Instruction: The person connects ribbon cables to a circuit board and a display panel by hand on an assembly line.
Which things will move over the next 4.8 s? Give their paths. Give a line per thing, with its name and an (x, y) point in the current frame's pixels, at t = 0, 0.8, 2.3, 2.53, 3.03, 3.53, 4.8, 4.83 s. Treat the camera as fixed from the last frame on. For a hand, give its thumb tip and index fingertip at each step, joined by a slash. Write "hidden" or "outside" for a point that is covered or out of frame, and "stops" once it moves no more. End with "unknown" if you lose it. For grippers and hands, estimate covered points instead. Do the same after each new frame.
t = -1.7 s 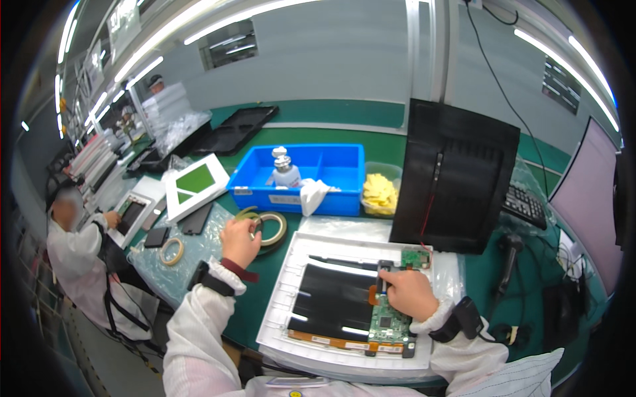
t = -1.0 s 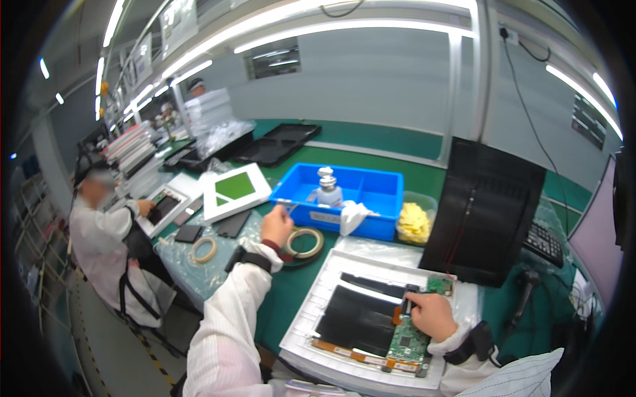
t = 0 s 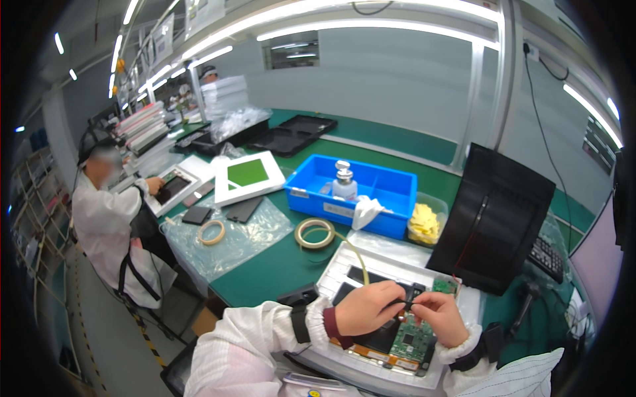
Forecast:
small piece of black tape: hidden hidden hidden hidden (426, 304) (412, 309) (407, 313) (407, 313)
left hand: (401, 308)/(401, 300) (405, 308)/(406, 307) (402, 314)/(403, 317) (405, 311)/(407, 315) (377, 255)/(376, 261) (404, 318)/(405, 312) stops
right hand: (412, 310)/(410, 307) (412, 311)/(411, 306) (408, 317)/(409, 314) (411, 316)/(410, 313) (426, 307)/(424, 304) (418, 311)/(412, 310) (407, 319)/(407, 319) (408, 319)/(407, 319)

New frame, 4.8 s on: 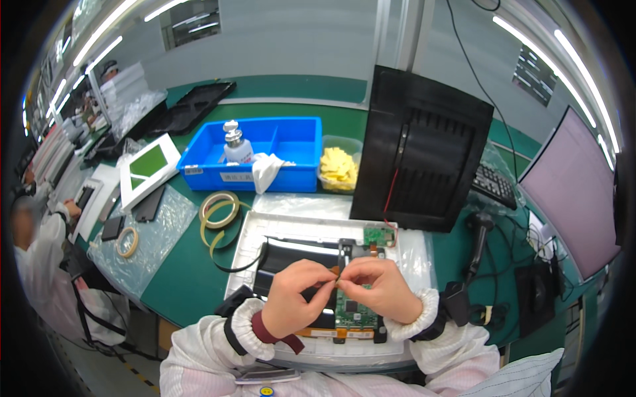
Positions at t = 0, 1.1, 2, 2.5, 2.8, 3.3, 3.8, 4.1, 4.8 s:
small piece of black tape: (337, 281) (337, 283) (328, 276) (256, 284) (232, 283) (280, 287) (319, 292) (330, 295) (350, 276)
scrap of yellow backing paper: hidden (339, 285) (352, 264) (328, 153) hidden hidden hidden hidden hidden
left hand: (330, 286)/(331, 279) (330, 289)/(332, 286) (321, 282)/(322, 280) (249, 291)/(250, 288) (226, 292)/(226, 289) (260, 304)/(266, 289) (301, 310)/(311, 298) (309, 310)/(319, 301) (343, 280)/(342, 278)
right hand: (340, 287)/(340, 286) (341, 289)/(342, 284) (357, 270)/(357, 268) (337, 158)/(339, 160) (345, 151)/(348, 155) (290, 290)/(293, 293) (325, 300)/(324, 302) (336, 302)/(338, 303) (355, 283)/(359, 279)

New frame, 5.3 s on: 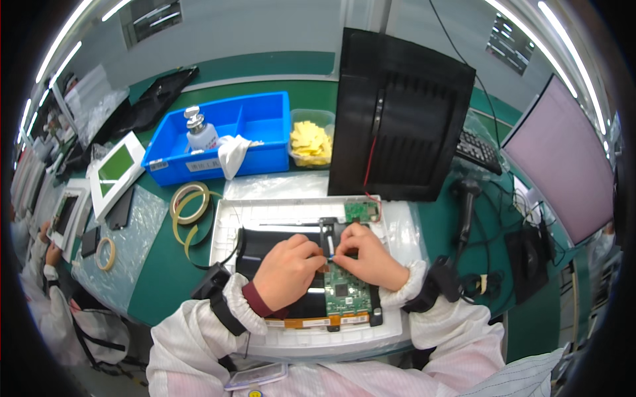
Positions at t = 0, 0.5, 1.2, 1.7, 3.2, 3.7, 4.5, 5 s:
right hand: (336, 260)/(341, 257) (337, 261)/(343, 260) (338, 262)/(343, 260) (343, 257)/(348, 256) (354, 274)/(348, 271) (359, 269)/(350, 263) stops

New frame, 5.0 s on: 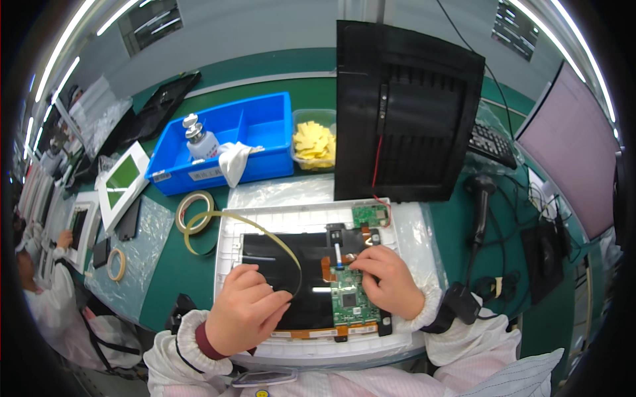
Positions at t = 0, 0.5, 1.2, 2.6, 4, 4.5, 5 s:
left hand: (283, 307)/(286, 300) (305, 354)/(311, 348) (299, 391)/(302, 378) (339, 275)/(340, 274) (343, 280)/(343, 278) (342, 284)/(343, 282) (343, 285)/(341, 287)
right hand: (366, 274)/(356, 269) (344, 337)/(334, 332) (340, 333)/(329, 323) (364, 269)/(359, 262) (353, 281)/(352, 275) (352, 284)/(351, 277) (352, 286)/(356, 285)

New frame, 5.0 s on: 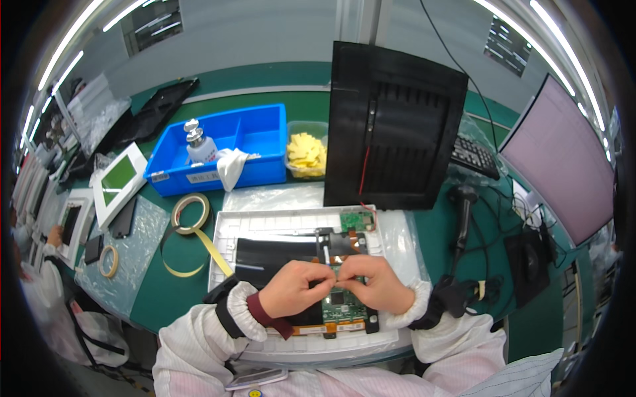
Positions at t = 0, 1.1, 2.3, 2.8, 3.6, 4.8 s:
small piece of black tape: hidden (343, 283) (335, 297) (334, 296) (333, 295) (336, 280)
scrap of yellow backing paper: hidden hidden hidden hidden (333, 297) (314, 266)
left hand: (331, 284)/(329, 286) (290, 274)/(290, 268) (327, 305)/(330, 303) (327, 305)/(330, 303) (327, 302)/(328, 296) (306, 272)/(306, 266)
right hand: (340, 286)/(343, 285) (348, 284)/(341, 285) (339, 297)/(335, 298) (337, 297)/(335, 294) (339, 298)/(338, 293) (340, 291)/(337, 287)

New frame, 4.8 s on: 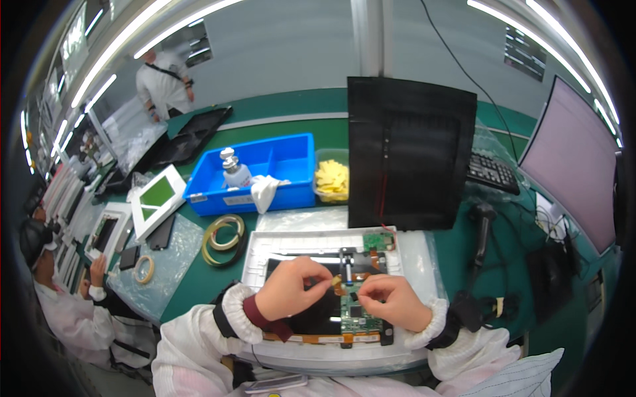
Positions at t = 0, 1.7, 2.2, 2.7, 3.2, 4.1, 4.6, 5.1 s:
scrap of yellow backing paper: (336, 281) (329, 187) hidden hidden hidden hidden hidden hidden
left hand: (329, 286)/(329, 281) (316, 193)/(319, 189) (254, 258)/(250, 255) (340, 313)/(345, 307) (337, 295)/(340, 292) (348, 299)/(348, 296) (332, 309)/(342, 300) unknown
right hand: (358, 304)/(357, 301) (364, 291)/(363, 291) (361, 293)/(360, 294) (358, 301)/(354, 302) (363, 291)/(358, 296) (358, 302)/(361, 296) (352, 293)/(356, 289) (353, 293)/(359, 289)

